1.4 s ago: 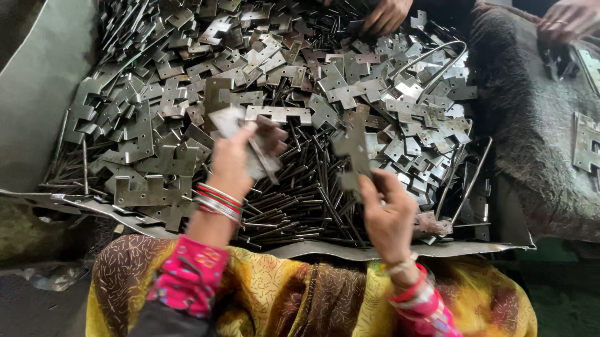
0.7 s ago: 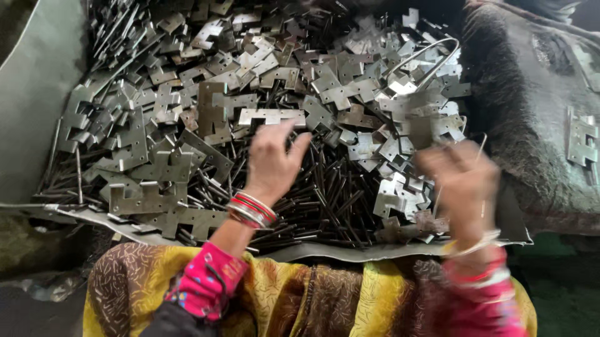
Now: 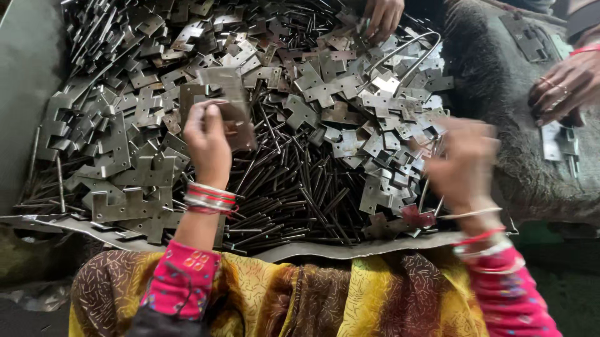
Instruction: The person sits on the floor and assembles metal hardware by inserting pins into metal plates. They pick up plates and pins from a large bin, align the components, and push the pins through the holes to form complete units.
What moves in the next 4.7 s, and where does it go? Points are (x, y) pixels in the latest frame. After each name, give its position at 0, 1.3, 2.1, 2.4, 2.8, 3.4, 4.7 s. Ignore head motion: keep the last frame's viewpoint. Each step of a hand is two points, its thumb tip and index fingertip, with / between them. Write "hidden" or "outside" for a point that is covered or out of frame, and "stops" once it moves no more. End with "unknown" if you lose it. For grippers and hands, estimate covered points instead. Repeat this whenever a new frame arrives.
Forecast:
notched steel hinge plate: (228, 105) (254, 132) (322, 157) (326, 177) (426, 164) outside (551, 128)
notched steel hinge plate: hidden (293, 194) (330, 174) (334, 177) (431, 169) outside (559, 132)
tarnished steel hinge plate: (191, 101) (191, 101) (191, 101) (191, 101) (200, 96) (245, 121) (273, 145)
left hand: (217, 108)/(225, 106) (228, 143)/(235, 121) (318, 184)/(318, 161) (318, 176)/(319, 164) (216, 116)/(189, 104) (233, 128)/(221, 121) (269, 160)/(258, 154)
right hand: (412, 148)/(435, 122) (304, 197)/(297, 185) (360, 170)/(342, 164) (339, 193)/(333, 180) (445, 181)/(440, 170) (560, 130)/(584, 120) (362, 163)/(370, 166)

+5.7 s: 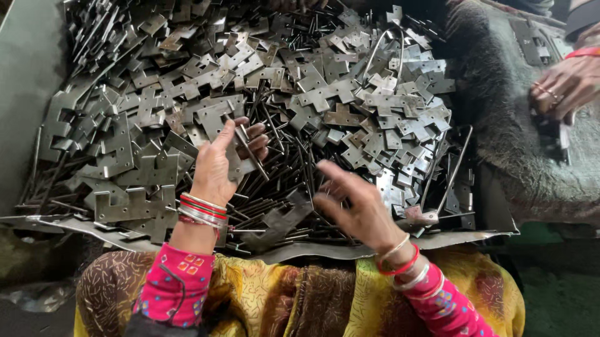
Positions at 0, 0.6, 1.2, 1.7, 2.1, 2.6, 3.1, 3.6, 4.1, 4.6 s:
tarnished steel hinge plate: (223, 134) (273, 147) (299, 181) (469, 118) (567, 132) (568, 135) (568, 135) hidden hidden hidden
steel hinge pin: (250, 154) (290, 170) (325, 212) hidden hidden hidden hidden hidden hidden hidden
notched steel hinge plate: hidden (349, 155) (315, 187) (473, 123) (573, 134) (577, 138) (577, 138) hidden hidden hidden
notched steel hinge plate: (278, 223) (278, 223) (278, 223) (278, 223) (271, 184) (261, 129) (313, 173) (311, 193) (243, 117) (292, 177)
notched steel hinge plate: hidden hidden hidden (361, 182) (361, 182) (361, 182) (397, 166) (370, 170) (376, 165) (300, 181)
left hand: (233, 121)/(245, 118) (287, 147)/(296, 138) (308, 161)/(323, 158) (308, 198)/(290, 189) (305, 237)/(301, 219) (240, 154)/(247, 111) (321, 198)/(315, 183) (297, 204)/(302, 197) (269, 135)/(276, 133) (281, 149)/(309, 156)
right hand: (323, 197)/(324, 169) (358, 167)/(362, 158) (326, 166)/(331, 150) (486, 172)/(472, 157) (580, 145)/(588, 143) (371, 184)/(347, 161) (381, 177)/(395, 168) (371, 186)/(386, 181) (378, 184)/(386, 176) (335, 175)/(334, 166)

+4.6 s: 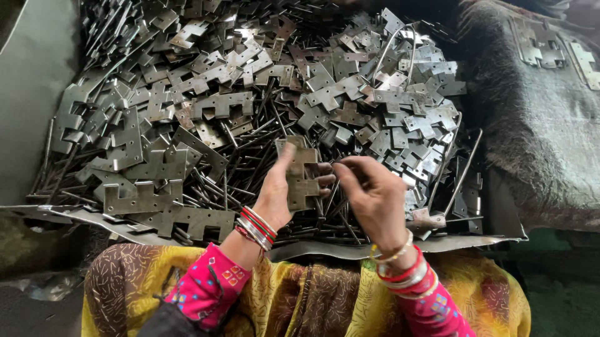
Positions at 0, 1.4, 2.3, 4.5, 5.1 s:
notched steel hinge plate: (296, 173) (565, 127) (565, 127) hidden hidden
notched steel hinge plate: (305, 178) (571, 129) (571, 129) hidden hidden
notched steel hinge plate: hidden (222, 110) (222, 151) (571, 131) (567, 140)
notched steel hinge plate: hidden (381, 146) (408, 134) (576, 134) (572, 142)
notched steel hinge plate: (197, 222) (197, 222) (197, 222) (211, 226) (211, 147)
left hand: (287, 145)/(314, 153) (207, 105)/(208, 99) (228, 163)/(218, 161) (211, 222)/(212, 199) (193, 144)/(156, 98)
right hand: (339, 172)/(339, 163) (369, 156)/(387, 142) (391, 136)/(405, 121) (523, 134)/(541, 130) (393, 185)/(412, 164)

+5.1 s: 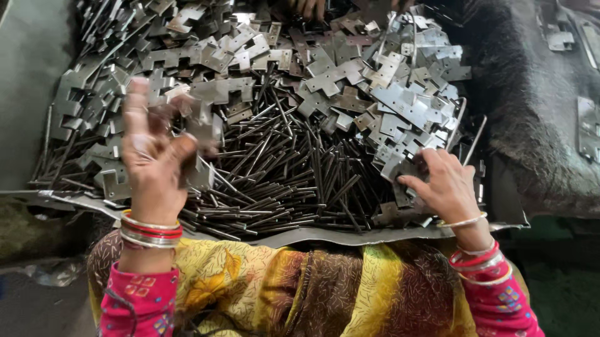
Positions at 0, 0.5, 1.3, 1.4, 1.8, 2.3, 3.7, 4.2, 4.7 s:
notched steel hinge plate: (199, 140) (190, 153) (237, 151) (222, 166) (277, 178) (297, 187) (574, 103) stops
notched steel hinge plate: (407, 174) (362, 176) (364, 171) (374, 171) (284, 185) (305, 188) (582, 106) stops
steel hinge pin: hidden hidden (258, 190) (247, 174) (288, 215) hidden hidden hidden hidden
notched steel hinge plate: hidden hidden hidden hidden hidden hidden (260, 191) (290, 161) (258, 130)
notched steel hinge plate: hidden hidden hidden hidden hidden hidden hidden (386, 141) (413, 128)
left hand: (192, 138)/(153, 92) (190, 140)/(203, 126) (255, 170)/(258, 171) (238, 151)/(252, 156) (265, 160)/(294, 169) (277, 153)/(300, 160) (241, 153)/(253, 158) (294, 167)/(288, 166) (280, 138)/(283, 141)
right hand: (400, 178)/(420, 157) (371, 188)/(378, 183) (368, 185)/(373, 178) (371, 177)/(374, 171) (287, 191)/(293, 171) (315, 203)/(309, 192) (407, 119)/(420, 107) (392, 132)/(404, 133) (418, 138)/(423, 139)

